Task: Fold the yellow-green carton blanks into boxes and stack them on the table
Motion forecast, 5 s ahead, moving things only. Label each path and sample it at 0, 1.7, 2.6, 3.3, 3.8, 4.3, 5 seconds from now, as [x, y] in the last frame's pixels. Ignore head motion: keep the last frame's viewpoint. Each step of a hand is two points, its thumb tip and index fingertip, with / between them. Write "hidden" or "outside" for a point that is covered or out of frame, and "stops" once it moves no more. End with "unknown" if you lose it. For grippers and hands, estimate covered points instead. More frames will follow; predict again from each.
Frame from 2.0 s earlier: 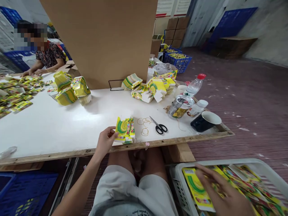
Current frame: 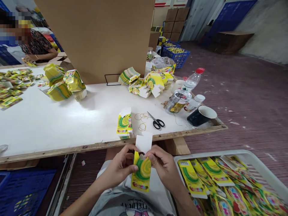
yellow-green carton: [142, 170] [194, 180] [194, 180] [194, 180] [194, 180] [194, 180] hidden
yellow-green carton: [124, 122] [123, 122] [137, 168] [141, 163] [142, 168] [142, 169] [194, 178]
left hand: [140, 168]/[139, 150] [121, 126]/[117, 127] [137, 161]/[144, 162] [138, 160]/[136, 142] [141, 168]/[140, 151] [142, 167]/[141, 150] [120, 129]/[115, 123]

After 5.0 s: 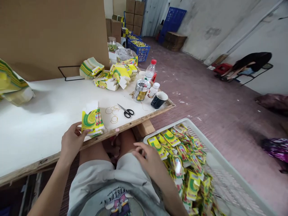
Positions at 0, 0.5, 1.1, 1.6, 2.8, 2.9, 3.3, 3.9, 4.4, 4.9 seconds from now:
yellow-green carton: [90, 121] [110, 140] [108, 158] [112, 150] [120, 156] [122, 156] [167, 142] [165, 144] stops
yellow-green carton: hidden [89, 119] [89, 119] [89, 119] [89, 119] [89, 119] [88, 118] [114, 158] [115, 151] [116, 164]
left hand: [89, 127]/[83, 122] [107, 153]/[110, 151] [111, 147]/[119, 148] [110, 149]/[107, 133] [118, 153]/[118, 140] [117, 152]/[117, 139] [88, 124]/[82, 119] [111, 159]/[119, 152] [115, 152]/[116, 147] [114, 162]/[112, 144]
right hand: [135, 150]/[134, 145] [111, 148]/[109, 133] [115, 147]/[118, 139] [119, 145]/[121, 133] [126, 143]/[123, 138] [132, 142]/[128, 137] [161, 136]/[158, 132] [114, 151]/[115, 146] [119, 147]/[118, 145] [121, 147]/[121, 151]

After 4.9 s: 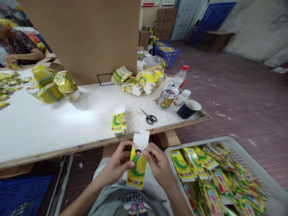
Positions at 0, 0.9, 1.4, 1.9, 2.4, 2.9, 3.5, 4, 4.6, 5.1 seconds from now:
yellow-green carton: [138, 166] [138, 161] [138, 154] [180, 165] stops
yellow-green carton: [118, 121] [118, 121] [118, 121] [117, 121] [136, 150] [134, 166] [138, 156] [138, 165] [137, 158] [138, 158]
left hand: [137, 164]/[135, 146] [136, 157]/[136, 145] [136, 155]/[140, 150] [115, 125]/[112, 120] [132, 155]/[134, 155] [136, 158]/[145, 156] [135, 157]/[133, 138] [137, 165]/[134, 143] [136, 155]/[137, 143] [139, 154]/[140, 145]
right hand: [143, 152]/[143, 156] [142, 150]/[140, 143] [144, 152]/[142, 153] [200, 161]/[200, 155] [138, 151]/[138, 139] [140, 155]/[141, 149] [145, 154]/[147, 141] [146, 150]/[145, 142] [139, 151]/[139, 142] [143, 148]/[140, 146]

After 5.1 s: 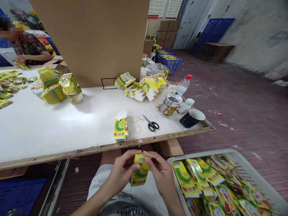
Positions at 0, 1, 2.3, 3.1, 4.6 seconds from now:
yellow-green carton: [140, 169] hidden [184, 176] stops
yellow-green carton: [120, 126] [118, 125] [141, 163] [140, 167] hidden
left hand: [141, 164]/[142, 154] [115, 131]/[113, 133] [138, 163]/[135, 145] [140, 166]/[139, 153] unknown

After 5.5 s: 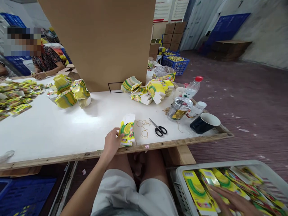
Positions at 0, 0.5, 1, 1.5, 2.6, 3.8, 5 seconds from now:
yellow-green carton: [126, 130] [142, 157] [144, 179] [147, 173] [146, 181] hidden [196, 191]
yellow-green carton: hidden [124, 132] [124, 132] [124, 132] [124, 132] [122, 134] [146, 179]
left hand: [122, 133]/[121, 129] [130, 150]/[129, 156] [143, 171]/[151, 169] [144, 171]/[140, 154] [147, 175]/[144, 160] [121, 139]/[120, 136] [144, 176]/[143, 158]

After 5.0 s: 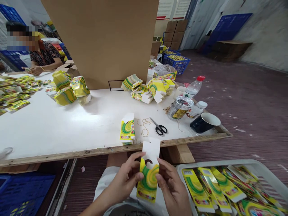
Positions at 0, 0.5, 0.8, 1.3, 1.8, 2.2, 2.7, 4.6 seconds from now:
yellow-green carton: [148, 177] [148, 187] [148, 177] [155, 182] [176, 185] [194, 187] [194, 187] hidden
yellow-green carton: [127, 128] [127, 128] [127, 128] [127, 128] [124, 130] [147, 159] [141, 173] [184, 179]
left hand: [146, 173]/[144, 156] [149, 184]/[149, 161] [147, 176]/[150, 161] [155, 178]/[154, 162] [121, 135]/[119, 129] [143, 169]/[145, 167] [142, 163]/[148, 167] [145, 160]/[144, 146]
right hand: [158, 172]/[157, 160] [163, 170]/[159, 161] [151, 170]/[149, 158] [160, 169]/[156, 161] unknown

